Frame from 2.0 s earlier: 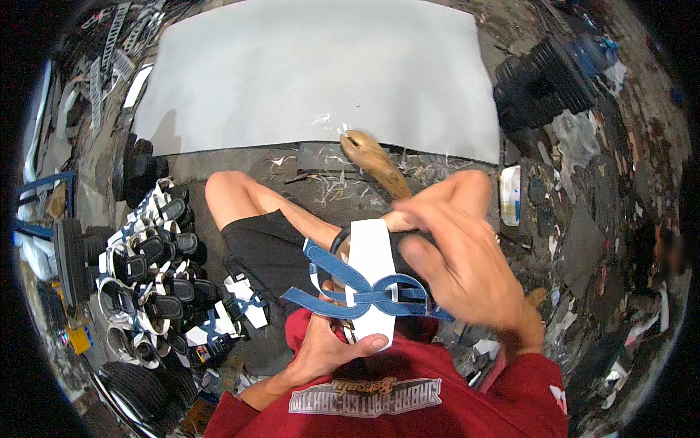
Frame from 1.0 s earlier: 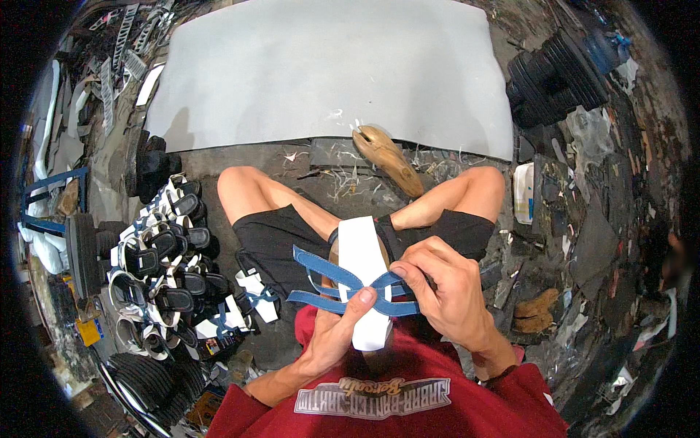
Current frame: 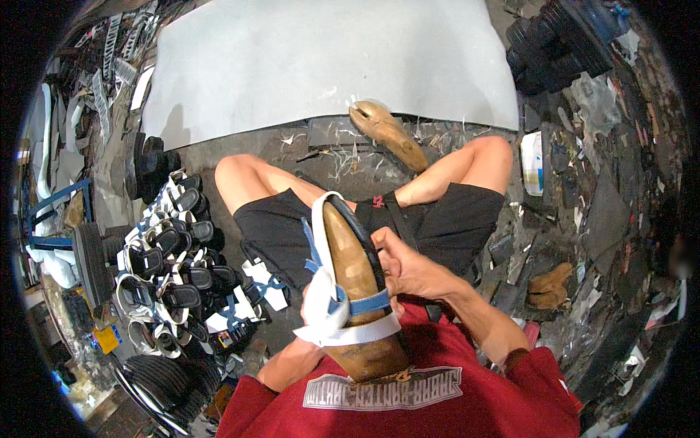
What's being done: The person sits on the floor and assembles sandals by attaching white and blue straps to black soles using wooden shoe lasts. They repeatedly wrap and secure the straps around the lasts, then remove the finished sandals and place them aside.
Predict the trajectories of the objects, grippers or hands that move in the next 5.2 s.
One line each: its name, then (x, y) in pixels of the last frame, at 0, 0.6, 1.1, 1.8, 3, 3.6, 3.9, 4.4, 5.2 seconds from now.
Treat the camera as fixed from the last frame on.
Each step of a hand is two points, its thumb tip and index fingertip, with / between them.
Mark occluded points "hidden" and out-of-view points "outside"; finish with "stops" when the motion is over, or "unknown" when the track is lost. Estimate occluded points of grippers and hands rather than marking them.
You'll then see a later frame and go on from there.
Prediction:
white and blue strapped sandal: (341, 279) (339, 259) (337, 260) (354, 264) (348, 270) (366, 276) (368, 256) (404, 273) (406, 280)
wooden shoe last: (357, 293) (363, 303) (354, 295) (369, 303) (369, 302) (379, 298) (375, 335) (403, 324) (400, 315)
left hand: (324, 273)/(374, 275) (328, 252)/(356, 249) (310, 253)/(352, 253) (340, 259)/(370, 257) (330, 271)/(364, 261) (334, 279)/(391, 272) (370, 257)/(372, 243) (390, 266)/(379, 228) (373, 272)/(381, 270)
right hand: (377, 283)/(367, 257) (397, 245)/(405, 237) (397, 258)/(404, 260) (410, 263)/(426, 195) (409, 238)/(415, 238) (386, 253)/(360, 236) (419, 198)/(426, 151) (387, 247)/(384, 235) (405, 240)/(407, 231)

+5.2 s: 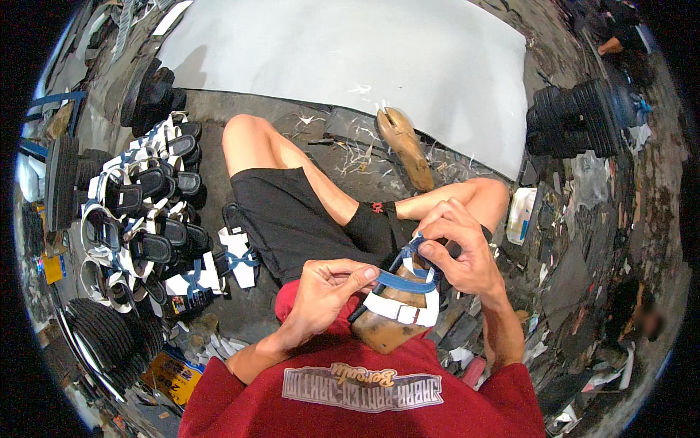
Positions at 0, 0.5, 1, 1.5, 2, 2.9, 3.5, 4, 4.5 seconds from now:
white and blue strapped sandal: (405, 287) (406, 297) (404, 284) (401, 288) (400, 288) (403, 284) (390, 263) (387, 253) (379, 251)
left hand: (372, 272)/(378, 273) (388, 291)/(411, 284) (411, 269)/(387, 264) (386, 263)/(382, 264) (388, 260)/(399, 251) (398, 244)/(406, 241) (383, 236)/(371, 212) (368, 211)/(375, 197) (379, 250)/(369, 205)
right hand: (416, 249)/(419, 241) (414, 270)/(416, 259) (403, 252)/(406, 239) (409, 256)/(412, 244) (406, 260)/(411, 249) (438, 247)/(425, 211) (407, 240)/(409, 211) (429, 220)/(407, 201) (402, 277)/(404, 225)

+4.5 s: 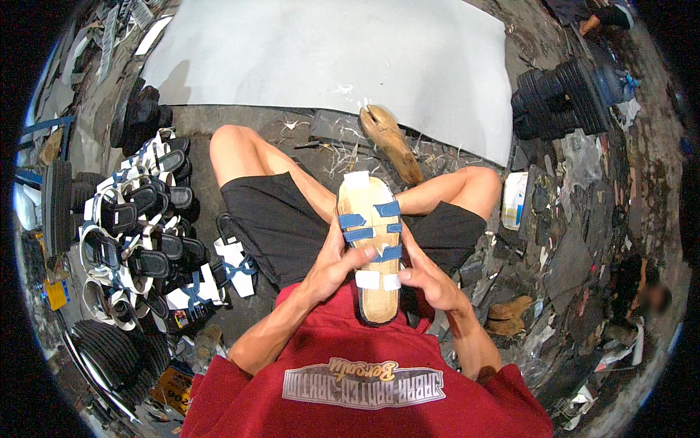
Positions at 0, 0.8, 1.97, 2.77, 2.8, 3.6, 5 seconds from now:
white and blue strapped sandal: (372, 247) (335, 167) (269, 108) (366, 229) (367, 229) (320, 253) (98, 281)
wooden shoe last: hidden (373, 200) (445, 165) (445, 165) (445, 165) (445, 165) (430, 133)
left hand: (371, 246)/(358, 203) (268, 181)/(299, 118) (196, 121)/(238, 57) (374, 210)/(370, 183) (375, 210)/(373, 188) (374, 225)/(371, 202) (225, 253)/(226, 248)
right hand: (397, 271)/(395, 220) (375, 233)/(403, 168) (391, 171)/(394, 146) (398, 206)/(390, 185) (400, 209)/(390, 190) (390, 223)/(384, 197) (435, 143)/(431, 138)

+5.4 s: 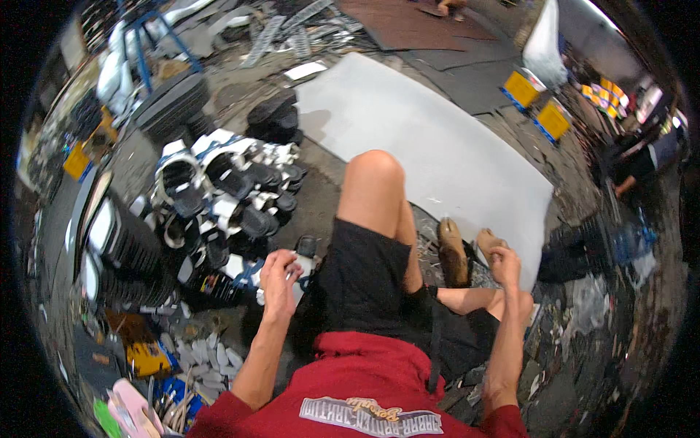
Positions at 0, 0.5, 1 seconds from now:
wooden shoe last: (491, 247) (471, 244) (498, 233)
wooden shoe last: (452, 252) (452, 252) (482, 233)
left hand: (287, 253)/(287, 253) (311, 249)/(319, 249) (324, 253)/(333, 255)
right hand: (495, 259)/(492, 251) (447, 272)/(462, 255) (487, 249)/(486, 249)

